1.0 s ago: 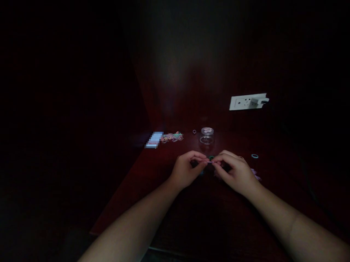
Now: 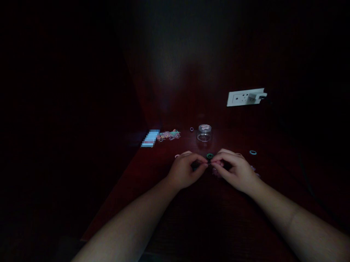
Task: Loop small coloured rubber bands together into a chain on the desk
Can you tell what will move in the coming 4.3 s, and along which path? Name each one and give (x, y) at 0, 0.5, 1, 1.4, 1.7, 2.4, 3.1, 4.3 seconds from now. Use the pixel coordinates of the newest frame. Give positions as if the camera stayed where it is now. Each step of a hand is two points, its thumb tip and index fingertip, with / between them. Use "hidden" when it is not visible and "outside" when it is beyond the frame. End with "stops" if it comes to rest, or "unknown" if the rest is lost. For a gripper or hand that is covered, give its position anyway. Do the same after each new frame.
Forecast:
right hand: (214, 163)/(212, 165) (213, 164)/(211, 165) (214, 164)/(212, 167) (212, 167)/(211, 167) (212, 166)/(211, 169) (214, 165)/(213, 167) (215, 164)/(216, 168) (213, 162)/(216, 172)

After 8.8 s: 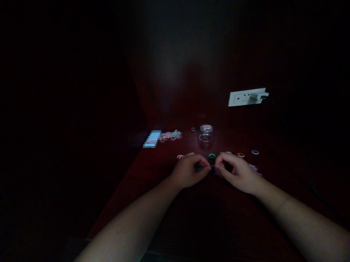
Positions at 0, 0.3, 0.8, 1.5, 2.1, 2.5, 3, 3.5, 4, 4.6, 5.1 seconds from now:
small purple rubber band: (213, 166) (213, 166) (213, 167) (213, 167) (213, 167) (212, 166) (212, 168) (212, 167) (212, 166) (252, 163) hidden
left hand: (210, 168)/(209, 168) (209, 168)/(208, 168) (210, 169)/(207, 168) (210, 168)/(207, 168) (209, 168)/(206, 168) (207, 167)/(205, 167) (211, 168)/(208, 168) (207, 166)/(206, 168) (206, 166)/(205, 167) (203, 164)/(201, 166) (203, 164)/(201, 166)
right hand: (216, 166)/(219, 170) (216, 166)/(219, 170) (216, 168)/(219, 171) (217, 168)/(219, 171) (217, 168)/(219, 171) (217, 168)/(221, 171) (217, 169)/(220, 172) (217, 168)/(220, 171) (217, 168)/(220, 171) (256, 164)/(255, 165) (256, 168)/(255, 169)

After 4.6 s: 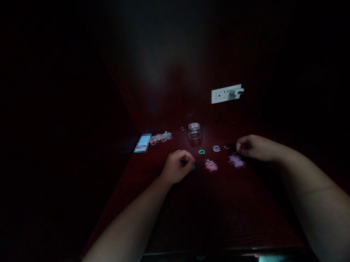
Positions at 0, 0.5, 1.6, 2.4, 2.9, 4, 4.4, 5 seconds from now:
left hand: (193, 160)/(192, 162) (193, 160)/(192, 162) (164, 150)/(165, 146) (166, 146)/(164, 141) (161, 144)/(162, 143) (165, 145)/(163, 142) stops
right hand: (240, 153)/(239, 154) (241, 157)/(240, 158) (210, 168)/(209, 170) stops

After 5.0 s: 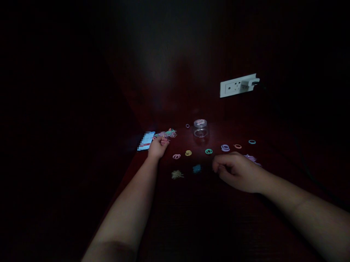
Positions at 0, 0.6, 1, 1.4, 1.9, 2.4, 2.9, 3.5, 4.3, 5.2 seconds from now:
small yellow-green rubber band: hidden (179, 142) (203, 154) (207, 161) stops
left hand: (168, 143)/(167, 141) (177, 144)/(177, 143) (201, 157)/(200, 155) (204, 164)/(203, 162) (206, 165)/(205, 162) (204, 164)/(205, 163) (204, 163)/(204, 163) (206, 165)/(206, 165) stops
right hand: (221, 172)/(219, 176) (215, 164)/(214, 166) (212, 160)/(206, 155) (211, 161)/(210, 164) (212, 162)/(212, 166) (213, 161)/(213, 166) (213, 161)/(214, 166) (212, 165)/(210, 165) (213, 162)/(214, 165) (212, 164)/(214, 168)

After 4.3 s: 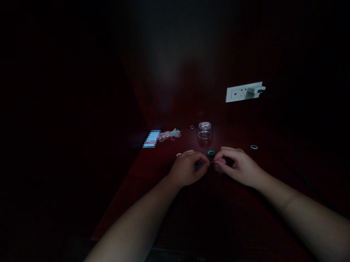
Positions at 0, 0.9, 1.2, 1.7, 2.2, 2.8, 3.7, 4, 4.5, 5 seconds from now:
small yellow-green rubber band: (212, 162) (212, 163) (212, 163) (211, 162) (211, 162) (211, 162) (186, 162) hidden hidden hidden
left hand: (208, 164)/(208, 165) (210, 166)/(210, 165) (209, 165)/(209, 165) (206, 165)/(208, 164) (206, 164)/(207, 163) (206, 163)/(206, 164) (182, 163)/(183, 164) (177, 169)/(178, 169) (173, 163)/(176, 164) (171, 143)/(172, 139)

